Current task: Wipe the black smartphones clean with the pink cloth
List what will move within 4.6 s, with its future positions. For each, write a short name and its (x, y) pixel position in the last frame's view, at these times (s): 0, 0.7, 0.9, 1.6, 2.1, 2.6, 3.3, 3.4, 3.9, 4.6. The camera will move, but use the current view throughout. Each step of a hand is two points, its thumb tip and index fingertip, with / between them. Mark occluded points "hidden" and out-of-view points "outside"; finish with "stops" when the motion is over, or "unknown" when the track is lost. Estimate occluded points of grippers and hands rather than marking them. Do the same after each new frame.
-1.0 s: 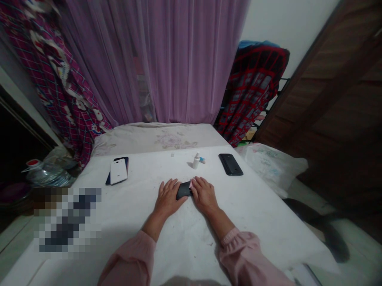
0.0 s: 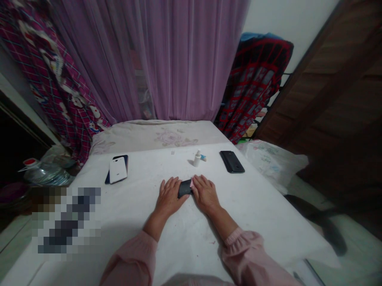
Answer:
small pink cloth: (192, 184) (194, 188) (191, 183) (194, 188) (192, 183) (183, 187) (186, 186) (184, 186) (187, 187) (198, 185)
right hand: (193, 187)/(191, 178) (195, 193)/(193, 182) (192, 187)/(191, 177) (193, 194)/(193, 181) (191, 190)/(192, 177) (182, 194)/(183, 180) (185, 192)/(185, 180) (182, 193)/(182, 181) (189, 192)/(188, 182) (198, 185)/(197, 185)

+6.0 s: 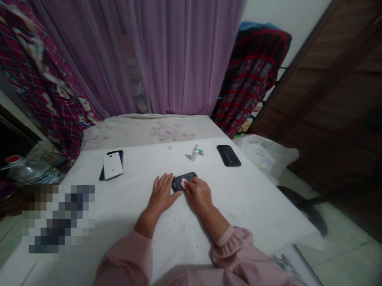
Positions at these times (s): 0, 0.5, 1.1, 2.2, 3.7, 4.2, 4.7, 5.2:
small pink cloth: (184, 183) (188, 181) (185, 182) (186, 181) (186, 181) (190, 179) (194, 180) (194, 177)
right hand: (185, 183)/(184, 185) (189, 181)/(188, 183) (187, 182)/(185, 183) (187, 182)/(185, 182) (187, 181)/(184, 182) (191, 180)/(189, 181) (195, 179)/(193, 180) (196, 178)/(194, 177)

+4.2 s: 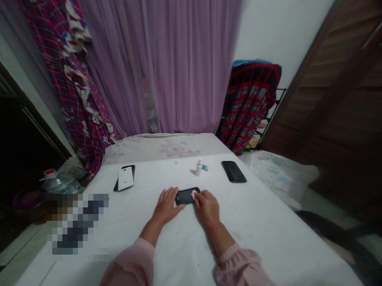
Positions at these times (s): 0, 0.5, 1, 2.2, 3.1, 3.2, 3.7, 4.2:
black smartphone: (187, 196) (188, 197) (188, 198) (188, 198) (188, 199) (188, 199) (180, 202) (185, 200)
small pink cloth: (194, 194) (198, 195) (198, 193) (196, 195) (199, 194) (199, 194) (177, 196) (185, 192)
right hand: (195, 195)/(193, 197) (198, 194)/(197, 196) (200, 193)/(198, 192) (197, 195)/(196, 195) (202, 194)/(199, 194) (200, 193)/(198, 194) (179, 195)/(179, 197) (187, 193)/(187, 194)

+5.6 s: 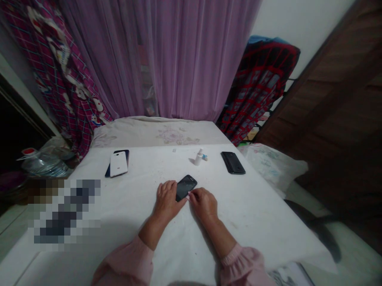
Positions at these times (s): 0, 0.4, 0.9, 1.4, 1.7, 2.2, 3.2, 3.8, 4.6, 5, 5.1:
small pink cloth: (190, 194) (200, 182) (191, 179) (190, 180) (182, 183) (196, 180) (184, 186) (193, 190) (195, 193) (188, 194) (195, 194)
right hand: (192, 193)/(191, 195) (202, 181)/(201, 182) (192, 178)/(190, 179) (192, 179)/(190, 180) (182, 182)/(181, 182) (199, 178)/(196, 177) (186, 189)/(182, 183) (194, 199)/(192, 187) (195, 205)/(195, 190) (189, 209)/(187, 193) (192, 207)/(192, 191)

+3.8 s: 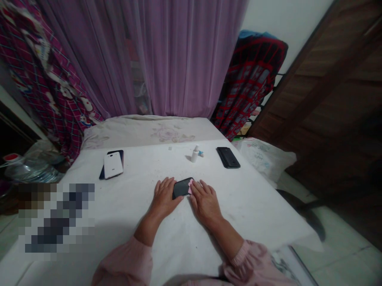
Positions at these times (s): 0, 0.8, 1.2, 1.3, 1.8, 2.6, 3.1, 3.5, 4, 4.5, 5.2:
small pink cloth: (190, 187) (193, 189) (186, 190) (192, 190) (192, 189) (196, 178) (184, 184) (173, 189) (196, 185) (204, 181) (187, 173)
left hand: (179, 195)/(177, 182) (178, 194)/(178, 179) (178, 194)/(179, 179) (178, 194)/(178, 179) (177, 194)/(177, 179) (174, 197)/(172, 182) (175, 197)/(174, 182) (172, 196)/(173, 182) (177, 198)/(174, 183) (179, 192)/(180, 187) (175, 185)/(178, 182)
right hand: (191, 195)/(189, 184) (193, 200)/(192, 186) (187, 205)/(185, 189) (190, 202)/(189, 187) (191, 198)/(190, 184) (199, 180)/(194, 176) (180, 192)/(175, 183) (176, 202)/(170, 192) (198, 198)/(193, 187) (209, 185)/(205, 180) (190, 185)/(184, 172)

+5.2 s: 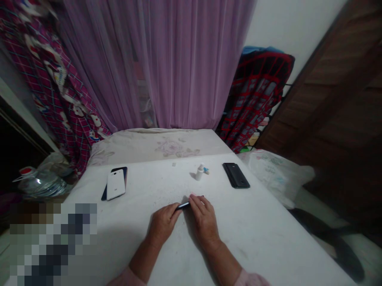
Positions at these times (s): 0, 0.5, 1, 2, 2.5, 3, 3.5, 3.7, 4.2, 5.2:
small pink cloth: (192, 196) (196, 194) (200, 193) (200, 194) (201, 194) (203, 195) (206, 196) (204, 196) (202, 198) (188, 201)
left hand: (179, 210)/(182, 205) (177, 209)/(182, 204) (179, 209)/(182, 205) (179, 209)/(181, 205) (183, 206)/(186, 199) (178, 211)/(182, 205) (178, 219)/(174, 203) (178, 218)/(177, 203) (179, 211)/(182, 204) (180, 212)/(184, 205)
right hand: (195, 210)/(189, 197) (186, 212)/(180, 200) (207, 208)/(198, 192) (206, 205)/(198, 192) (203, 200)/(199, 191) unknown

